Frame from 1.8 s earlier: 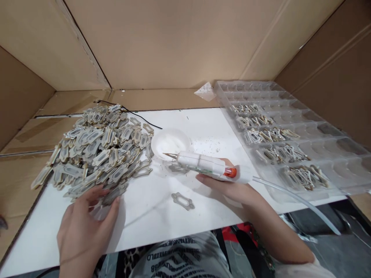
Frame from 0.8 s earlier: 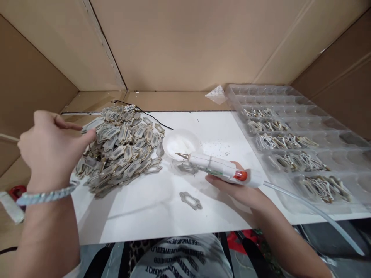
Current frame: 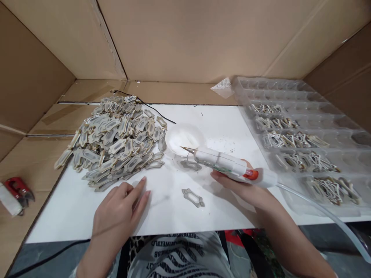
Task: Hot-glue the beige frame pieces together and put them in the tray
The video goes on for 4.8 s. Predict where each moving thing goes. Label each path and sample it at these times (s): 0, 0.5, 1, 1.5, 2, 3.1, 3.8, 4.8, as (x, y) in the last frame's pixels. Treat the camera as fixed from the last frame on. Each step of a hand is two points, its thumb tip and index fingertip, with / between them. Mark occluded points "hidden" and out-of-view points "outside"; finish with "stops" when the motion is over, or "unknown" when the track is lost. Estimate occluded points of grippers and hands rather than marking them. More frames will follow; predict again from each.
white hot glue gun: (231, 166) (230, 165) (232, 163) (242, 162) (241, 164) (223, 182) (220, 182) (219, 178)
beige frame piece: (190, 164) (190, 164) (190, 164) (191, 166) (190, 171) (163, 160) stops
left hand: (144, 191)/(146, 181) (150, 191)/(149, 176) (181, 172)/(187, 162) (185, 173)/(188, 164) (179, 173)/(183, 170) (158, 168)/(162, 169) (156, 172)/(165, 173) (156, 172)/(162, 174)
right hand: (209, 173)/(219, 178) (209, 173)/(217, 177) (211, 170)/(221, 175) (216, 169)/(229, 173) (216, 169)/(225, 175) (214, 182)/(228, 193) (217, 182)/(231, 190) (211, 179)/(228, 189)

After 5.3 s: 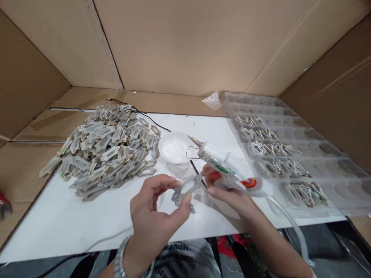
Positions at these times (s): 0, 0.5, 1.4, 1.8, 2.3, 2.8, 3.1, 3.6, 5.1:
white hot glue gun: (230, 170) (234, 169) (233, 176) (210, 197) (208, 197) (208, 197) (208, 198) (208, 196) (211, 181)
beige frame piece: (187, 188) (211, 190) (159, 172) (147, 179) (152, 182) (153, 183) (153, 183) (152, 183) (90, 204)
left hand: (183, 193)/(174, 182) (195, 178)/(205, 191) (165, 179)/(155, 163) (155, 179)/(144, 172) (160, 183)/(149, 176) (161, 184)/(151, 178) (161, 183)/(151, 178) (158, 183)/(149, 179) (166, 210)/(171, 197)
right hand: (202, 187)/(199, 180) (216, 196)/(199, 183) (206, 189)/(207, 182) (200, 200)/(204, 204) (201, 199)/(205, 204) (202, 193)/(213, 203) (201, 191)/(214, 203) (200, 195)/(216, 201) (199, 182)/(213, 190)

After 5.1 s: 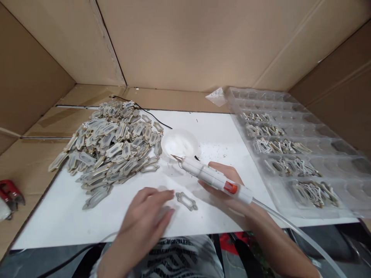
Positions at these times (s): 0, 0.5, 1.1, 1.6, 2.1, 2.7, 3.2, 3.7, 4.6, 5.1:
white hot glue gun: (213, 178) (219, 178) (207, 191) (205, 190) (204, 190) (206, 188) (221, 174) (227, 173) (241, 171) (217, 194)
beige frame piece: (186, 201) (167, 184) (152, 169) (153, 172) (154, 172) (152, 172) (173, 186) (198, 186) (176, 184) (148, 178)
left hand: (168, 206)/(173, 193) (164, 187)/(168, 179) (151, 170)/(146, 174) (152, 171)/(150, 167) (153, 170)/(150, 176) (151, 169)/(149, 168) (170, 190)/(150, 193) (198, 192)/(173, 190) (175, 188)/(169, 166) (155, 181)/(140, 171)
right hand: (201, 179)/(215, 187) (204, 177)/(221, 186) (201, 187)/(214, 196) (202, 186)/(213, 195) (199, 186)/(212, 195) (203, 188)/(215, 193) (199, 179)/(205, 180) unknown

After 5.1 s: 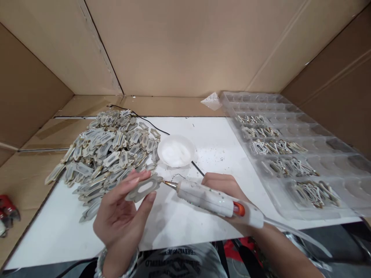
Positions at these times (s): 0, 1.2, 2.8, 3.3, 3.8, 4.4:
white hot glue gun: (214, 201) (210, 201) (226, 182) (236, 164) (257, 137) (214, 123)
beige frame piece: (144, 188) (149, 189) (83, 135) hidden hidden hidden
left hand: (152, 189)/(136, 182) (155, 192)/(144, 185) (95, 140)/(71, 127) unknown
right hand: (206, 199)/(215, 209) (204, 198)/(222, 206) (203, 181)/(221, 188) (212, 166)/(226, 175) (237, 138)/(233, 145) (218, 130)/(216, 126)

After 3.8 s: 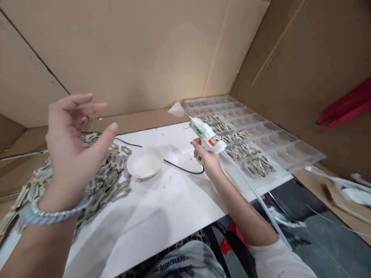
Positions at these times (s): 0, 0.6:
white hot glue gun: (206, 137) (179, 131)
left hand: (122, 119)/(95, 89) (155, 148)/(145, 156)
right hand: (192, 141)/(193, 147) (184, 136)/(182, 133)

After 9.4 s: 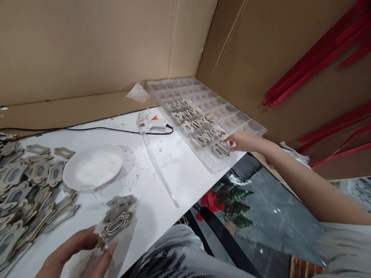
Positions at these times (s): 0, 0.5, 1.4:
beige frame piece with white ornament: (227, 144) (225, 141) (140, 195)
right hand: (232, 146)/(223, 146) (229, 145)/(224, 145) (144, 196)/(144, 196)

